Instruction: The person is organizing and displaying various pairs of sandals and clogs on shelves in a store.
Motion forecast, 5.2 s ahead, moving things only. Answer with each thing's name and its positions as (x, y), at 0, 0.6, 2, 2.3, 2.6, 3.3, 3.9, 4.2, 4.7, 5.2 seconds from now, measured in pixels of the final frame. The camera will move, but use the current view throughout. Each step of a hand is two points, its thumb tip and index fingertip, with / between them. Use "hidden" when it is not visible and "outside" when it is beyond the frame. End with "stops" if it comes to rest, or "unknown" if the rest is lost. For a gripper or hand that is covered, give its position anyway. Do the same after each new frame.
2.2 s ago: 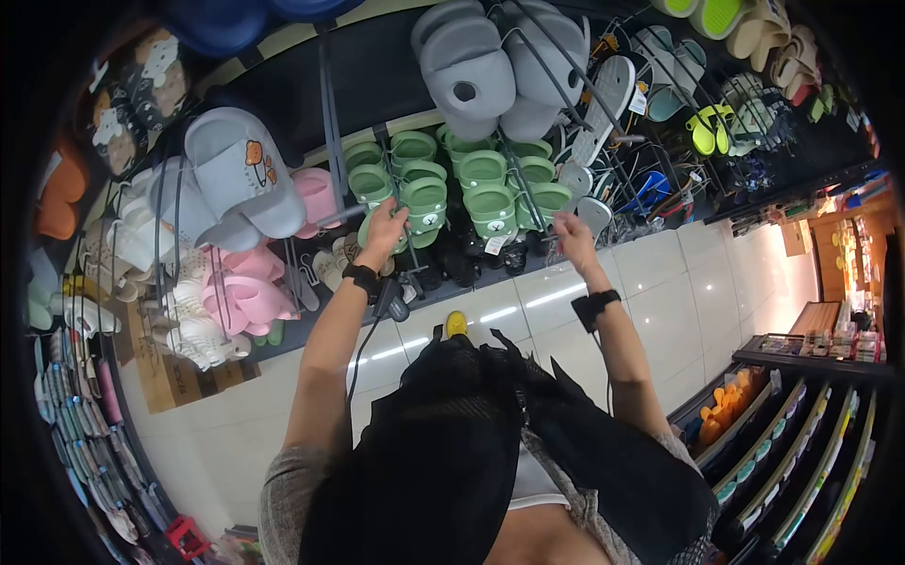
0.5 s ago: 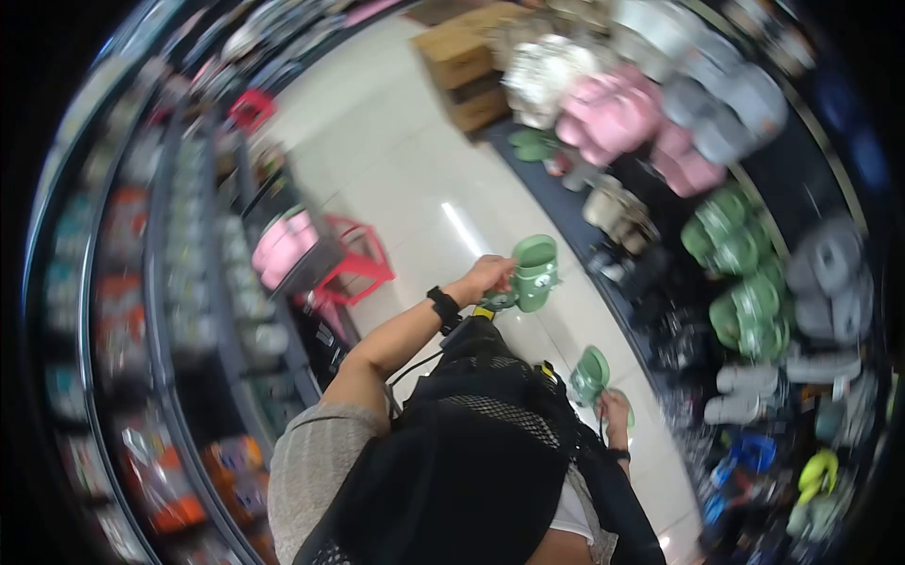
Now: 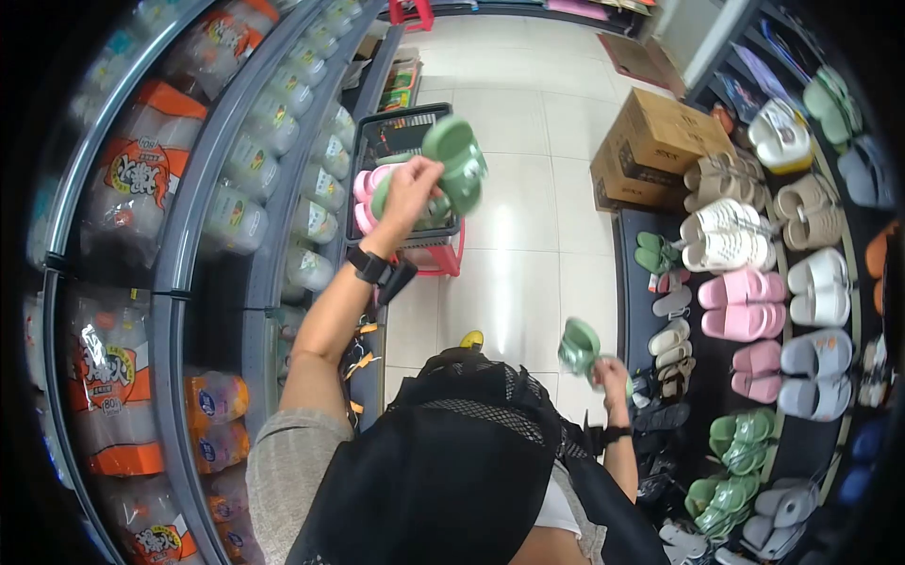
pair of green bear slippers: (436, 172) (364, 146) hidden hidden hidden hidden hidden hidden hidden hidden
pair of green bear slippers: (591, 356) (401, 100) hidden hidden hidden hidden hidden hidden (477, 167) hidden
pair of green bear slippers: (740, 444) (740, 444) (740, 444) (740, 444) (740, 444) (738, 441) (701, 451) (664, 437) (580, 360) (413, 137)
pair of green bear slippers: (725, 504) (725, 504) (725, 504) (725, 504) (725, 504) (718, 513) (677, 531) (628, 529) (609, 479) (565, 322)
left hand: (442, 171)/(441, 180) (386, 241)/(379, 230) (636, 428)/(636, 424) (692, 457)/(694, 453) (742, 437)/(744, 435) (751, 445)/(751, 443) (724, 457)/(718, 456) (684, 445)/(680, 444) (595, 362)/(589, 366) (410, 148)/(409, 155)
right hand: (597, 361)/(597, 367) (410, 140)/(412, 122) (557, 532)/(551, 530) (622, 531)/(620, 529) (695, 534)/(694, 531) (721, 519)/(716, 518) (672, 536)/(664, 536) (628, 529)/(620, 531) (603, 480)/(599, 485) (580, 331)/(578, 342)

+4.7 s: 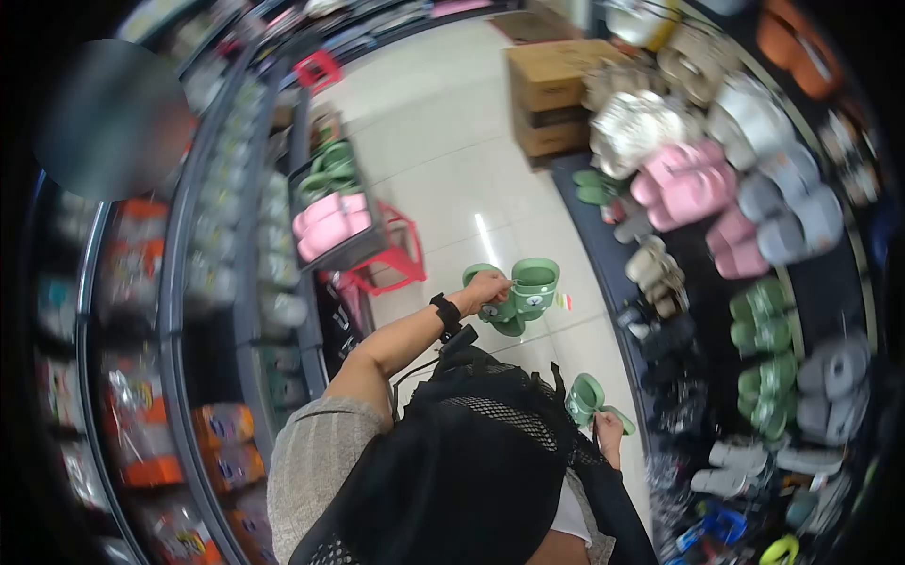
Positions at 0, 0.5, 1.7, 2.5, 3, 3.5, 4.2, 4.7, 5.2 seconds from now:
pair of green bear slippers: (512, 292) (297, 165) (310, 207) (322, 204) stops
pair of green bear slippers: (598, 405) (498, 266) (314, 180) (318, 170) stops
pair of green bear slippers: (768, 397) (768, 397) (768, 397) (768, 397) (768, 397) (768, 397) (768, 397) (766, 401) (716, 439)
left hand: (511, 282)/(507, 287) (282, 171)/(284, 176) (274, 191)/(274, 188) (345, 177)/(349, 173) (543, 308)/(547, 307) (685, 351)/(686, 350) (724, 371)/(732, 360) (699, 405)/(700, 395) (629, 430)/(630, 417)
right hand: (594, 411)/(593, 417) (492, 261)/(494, 272) (299, 191)/(299, 184) (489, 335)/(483, 339) (501, 448)/(497, 447) (621, 449)/(616, 447) (786, 418)/(780, 416) (778, 410)/(771, 410) (730, 444)/(724, 449)

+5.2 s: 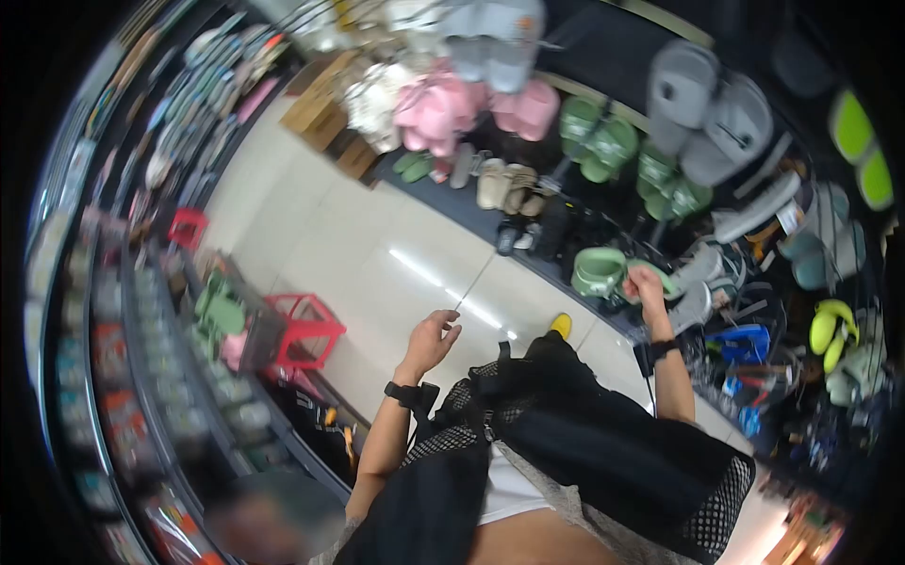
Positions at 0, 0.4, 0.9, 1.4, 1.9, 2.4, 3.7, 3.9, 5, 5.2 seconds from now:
pair of green bear slippers: (619, 275) (469, 325) (342, 358) (297, 296) (239, 288) (163, 297) (198, 305) stops
left hand: (458, 330)/(455, 318) (385, 417)/(372, 400) (326, 404)/(315, 393) (271, 325)/(268, 317) (211, 318)/(206, 307) (149, 326)/(142, 317) (187, 336)/(179, 324) (186, 331)/(179, 321) (339, 294)/(347, 285) (332, 298)/(339, 287)
right hand: (629, 268)/(627, 278) (467, 330)/(470, 334) (317, 362)/(323, 360) (277, 300)/(280, 296) (221, 289)/(222, 286) (164, 306)/(156, 300) (190, 297)/(188, 293) (231, 287)/(232, 283) (449, 411)/(446, 415) (437, 378)/(441, 385)

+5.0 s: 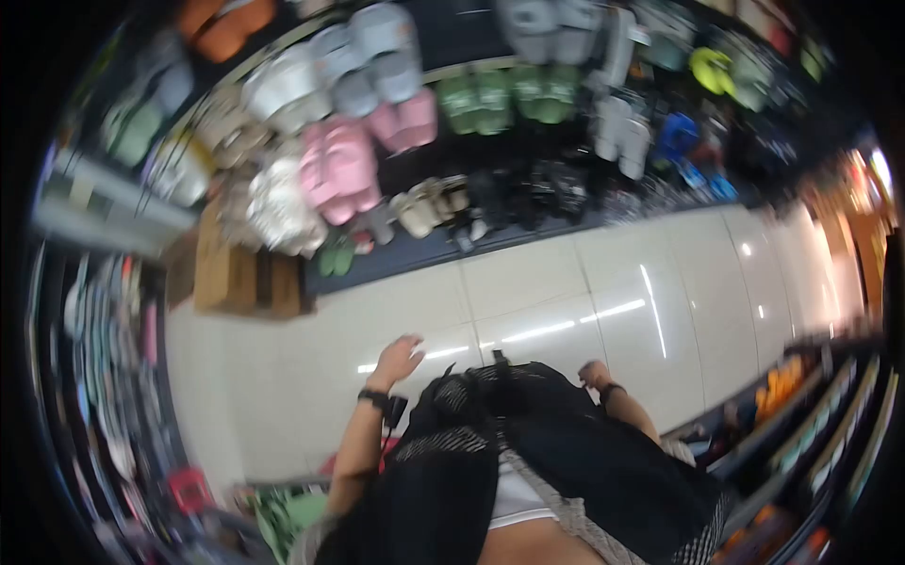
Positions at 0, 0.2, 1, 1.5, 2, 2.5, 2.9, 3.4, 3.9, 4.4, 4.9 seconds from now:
pair of green bear slippers: (280, 536) (280, 536) (280, 536) (280, 536) (276, 536) (268, 546) (251, 558) (268, 551) (280, 545) (273, 555) outside
left hand: (418, 362)/(416, 349) (415, 372)/(410, 359) (350, 481)/(345, 476) (290, 548)/(284, 548) (286, 542)/(275, 548) (274, 554)/(271, 557) outside outside outside outside outside
right hand: (577, 370)/(578, 376) (546, 356)/(553, 359) (413, 339)/(417, 338) (356, 394)/(362, 390) (273, 523)/(257, 529) (248, 539)/(242, 544) (217, 558)/(211, 555) (226, 553)/(227, 550) (239, 543)/(241, 540) (234, 543)/(236, 542) (268, 541)/(270, 539)

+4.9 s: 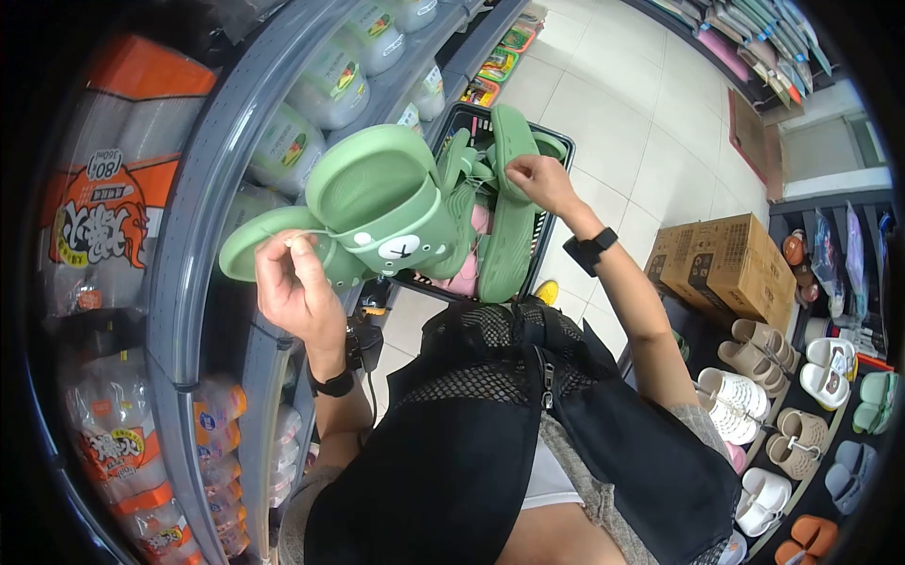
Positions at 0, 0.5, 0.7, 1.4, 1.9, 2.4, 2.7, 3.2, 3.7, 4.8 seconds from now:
pair of green bear slippers: (489, 155) (489, 155) (486, 151) (578, 172) (634, 314) (646, 467) (623, 513) (588, 556) outside outside
pair of green bear slippers: (346, 222) (319, 258) (326, 258) (388, 244) (505, 226) (617, 378) (643, 468) (634, 529) (632, 546) (610, 553)
left hand: (295, 244)/(301, 239) (284, 283)/(284, 278) (295, 282)/(295, 278) (359, 251)/(366, 233) (543, 333)/(549, 271) (633, 460)/(645, 437) (638, 525)/(647, 513) (612, 564)/(619, 554) outside/(621, 561) outside/(617, 563)
right hand: (510, 173)/(510, 172) (485, 190)/(485, 187) (489, 167)/(489, 167) (610, 144)/(610, 142) (703, 332)/(692, 325) (682, 511)/(678, 503) (642, 541)/(643, 537) outside outside outside

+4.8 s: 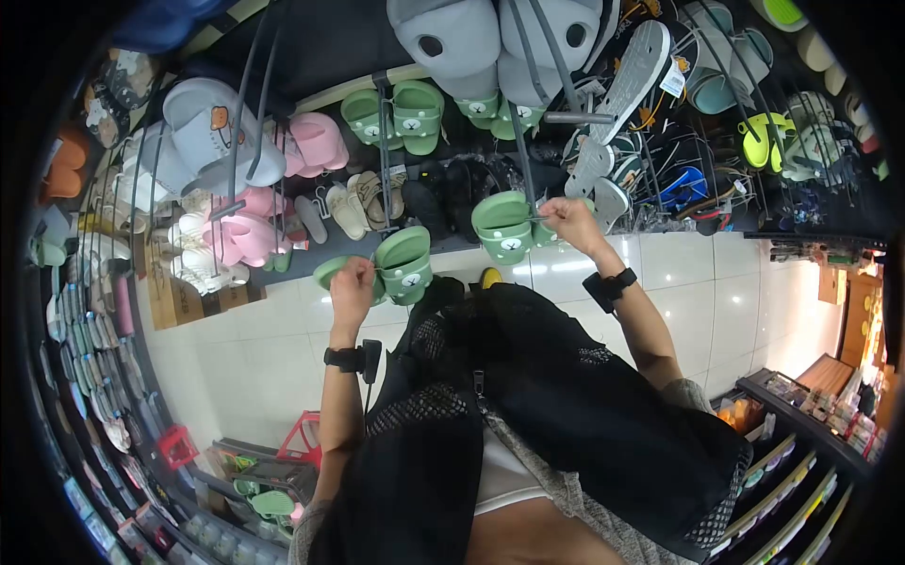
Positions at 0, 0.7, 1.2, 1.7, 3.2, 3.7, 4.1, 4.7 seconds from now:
pair of green bear slippers: (520, 226) (511, 148) (497, 123) (497, 123) (497, 123) (497, 123) (497, 123) hidden
pair of green bear slippers: (379, 270) (386, 266) (382, 267) (382, 255) (393, 183) (397, 148) stops
left hand: (369, 267)/(366, 265) (378, 270)/(375, 268) (372, 268)/(369, 267) (371, 259)/(371, 255) (376, 167)/(378, 165) (361, 171)/(363, 172) (354, 327)/(355, 326) (379, 464)/(383, 463)
right hand: (542, 218)/(540, 217) (526, 133)/(523, 134) (531, 131)/(537, 127) (454, 212)/(449, 206) (431, 184)/(437, 180) (456, 227)/(459, 219) (513, 283)/(519, 282) (426, 308)/(429, 309)

